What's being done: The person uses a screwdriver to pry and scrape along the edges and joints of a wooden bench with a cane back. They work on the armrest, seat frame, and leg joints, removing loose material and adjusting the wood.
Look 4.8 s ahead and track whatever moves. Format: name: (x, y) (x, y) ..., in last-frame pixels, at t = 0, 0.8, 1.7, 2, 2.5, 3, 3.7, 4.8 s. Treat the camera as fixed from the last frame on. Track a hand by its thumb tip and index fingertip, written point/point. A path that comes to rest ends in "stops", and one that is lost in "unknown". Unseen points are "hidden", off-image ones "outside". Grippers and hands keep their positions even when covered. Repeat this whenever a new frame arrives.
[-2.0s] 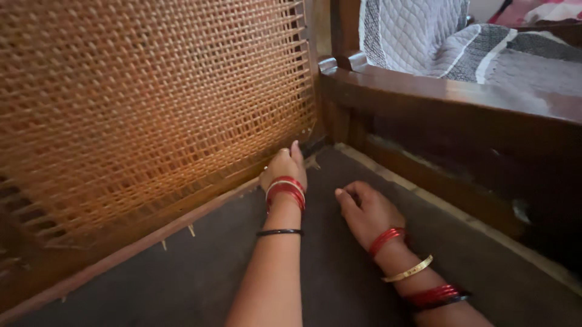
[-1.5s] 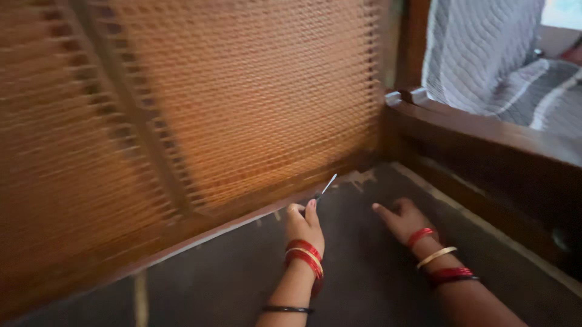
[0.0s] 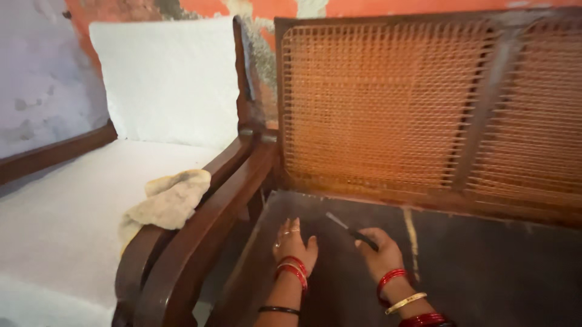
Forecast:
black-handled screwdriver: (353, 233) (304, 193) (298, 189) (302, 187) (299, 186) (302, 187) stops
left hand: (313, 237)/(295, 217) (295, 214)/(272, 201) stops
right hand: (361, 244)/(364, 236) (310, 197)/(311, 190) (304, 192)/(306, 188) (307, 188)/(313, 185) (306, 186)/(313, 186) (311, 185)/(317, 187) stops

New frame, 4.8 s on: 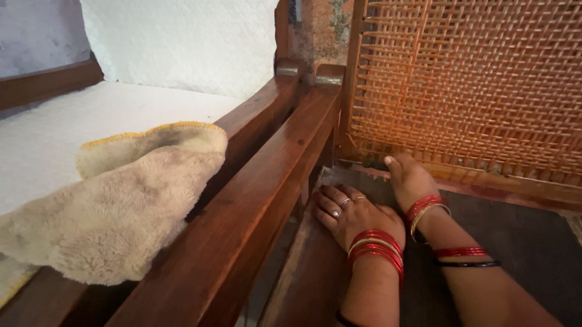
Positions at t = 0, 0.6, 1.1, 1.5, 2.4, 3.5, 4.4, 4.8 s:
black-handled screwdriver: (371, 164) (371, 162) (371, 162) (368, 166) (369, 167) (371, 144) (366, 136) (366, 135)
left hand: (378, 206)/(333, 185) (376, 206)/(330, 185) (377, 206)/(332, 185) (377, 206)/(331, 186) (377, 207)/(330, 184) (370, 209)/(328, 186) stops
right hand: (390, 159)/(393, 163) (390, 159)/(394, 160) (388, 159)/(400, 159) (382, 166)/(390, 167) (375, 173)/(387, 166) (381, 157)/(386, 147) (381, 139)/(385, 137) (381, 138)/(388, 141)

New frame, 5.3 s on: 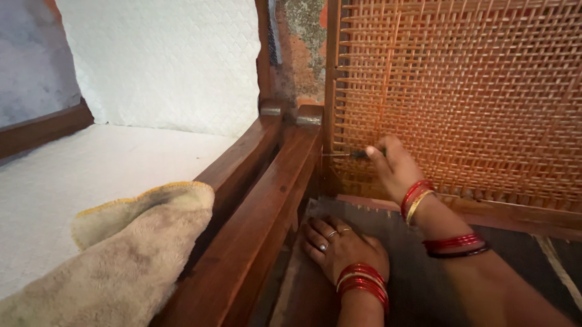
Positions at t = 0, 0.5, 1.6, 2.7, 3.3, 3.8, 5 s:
black-handled screwdriver: (356, 154) (357, 152) (357, 157) (360, 155) (361, 168) (415, 226) outside
left hand: (364, 238)/(323, 219) (364, 236)/(322, 218) (364, 237)/(323, 216) (367, 236)/(322, 217) (371, 238)/(327, 219) (372, 249)/(332, 221) unknown
right hand: (371, 152)/(381, 153) (371, 156)/(378, 153) (371, 159)/(380, 157) (375, 154)/(382, 158) (377, 171)/(379, 177) (438, 239)/(426, 238) unknown

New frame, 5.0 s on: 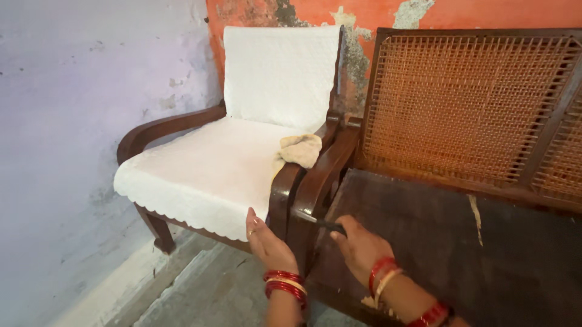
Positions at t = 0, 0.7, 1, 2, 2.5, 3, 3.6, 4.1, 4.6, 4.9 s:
black-handled screwdriver: (322, 223) (326, 248) (348, 270) (430, 267) (481, 280) (489, 282) (475, 286) (476, 285) (522, 297) outside
left hand: (254, 220)/(251, 208) (257, 236)/(260, 227) (257, 254)/(259, 251) (400, 263)/(380, 244) (420, 271)/(391, 249) (422, 277)/(392, 253) (415, 276)/(389, 252) outside/(456, 307) (436, 323)/(448, 308) outside/(450, 315)
right hand: (334, 232)/(339, 228) (340, 252)/(341, 241) (360, 272)/(363, 268) (439, 281)/(450, 278) (492, 295)/(502, 291) (498, 299)/(507, 295) (486, 303)/(497, 293) (485, 300)/(497, 297) (532, 319)/(533, 311) outside

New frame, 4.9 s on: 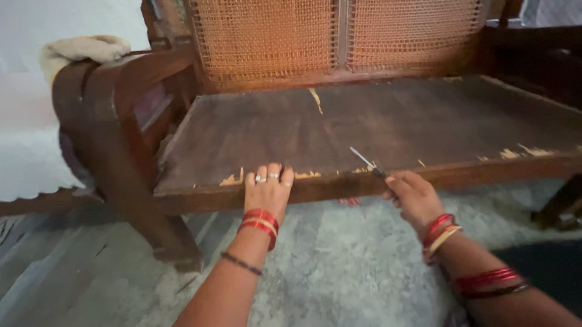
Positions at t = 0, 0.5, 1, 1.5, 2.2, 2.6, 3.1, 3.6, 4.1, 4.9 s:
black-handled screwdriver: (375, 170) (506, 256) (410, 247) (330, 212) (334, 208) (339, 212) (342, 215) (342, 214) (340, 212) (339, 209)
left hand: (283, 183)/(288, 169) (280, 193)/(285, 172) (270, 199)/(274, 171) (266, 209)/(272, 171) (267, 214)/(269, 170) (271, 216)/(273, 172) (299, 208)/(300, 173) (300, 216)/(302, 173) stops
right hand: (392, 178)/(387, 182) (519, 272)/(524, 289) (409, 258)/(418, 261) (333, 223)/(341, 222) (337, 223)/(346, 220) (340, 225)/(354, 219) (343, 226)/(355, 223) (342, 226)/(354, 222) (339, 224)/(356, 220) (337, 223)/(355, 210)

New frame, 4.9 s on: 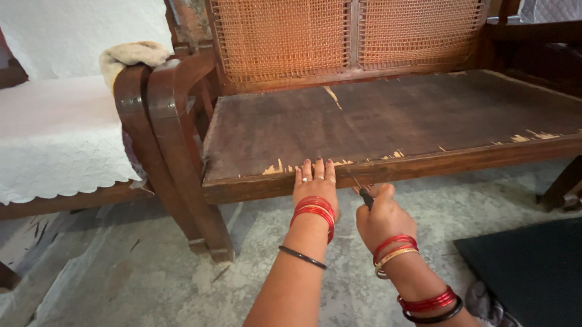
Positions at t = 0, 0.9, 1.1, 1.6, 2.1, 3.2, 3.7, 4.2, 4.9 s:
left hand: (329, 200)/(326, 160) (327, 200)/(326, 159) (327, 198)/(326, 159) (329, 196)/(328, 159) (330, 188)/(328, 158) (331, 192)/(328, 158) (331, 189)/(329, 158) (328, 199)/(329, 157) (328, 187)/(325, 158)
right hand: (363, 205)/(378, 193) (367, 196)/(378, 200) (371, 191)/(380, 196) (369, 194)/(379, 202) (368, 198)/(378, 194) (368, 192)/(381, 192) (368, 194)/(377, 199) (373, 206)/(381, 202) (367, 197)/(373, 195)

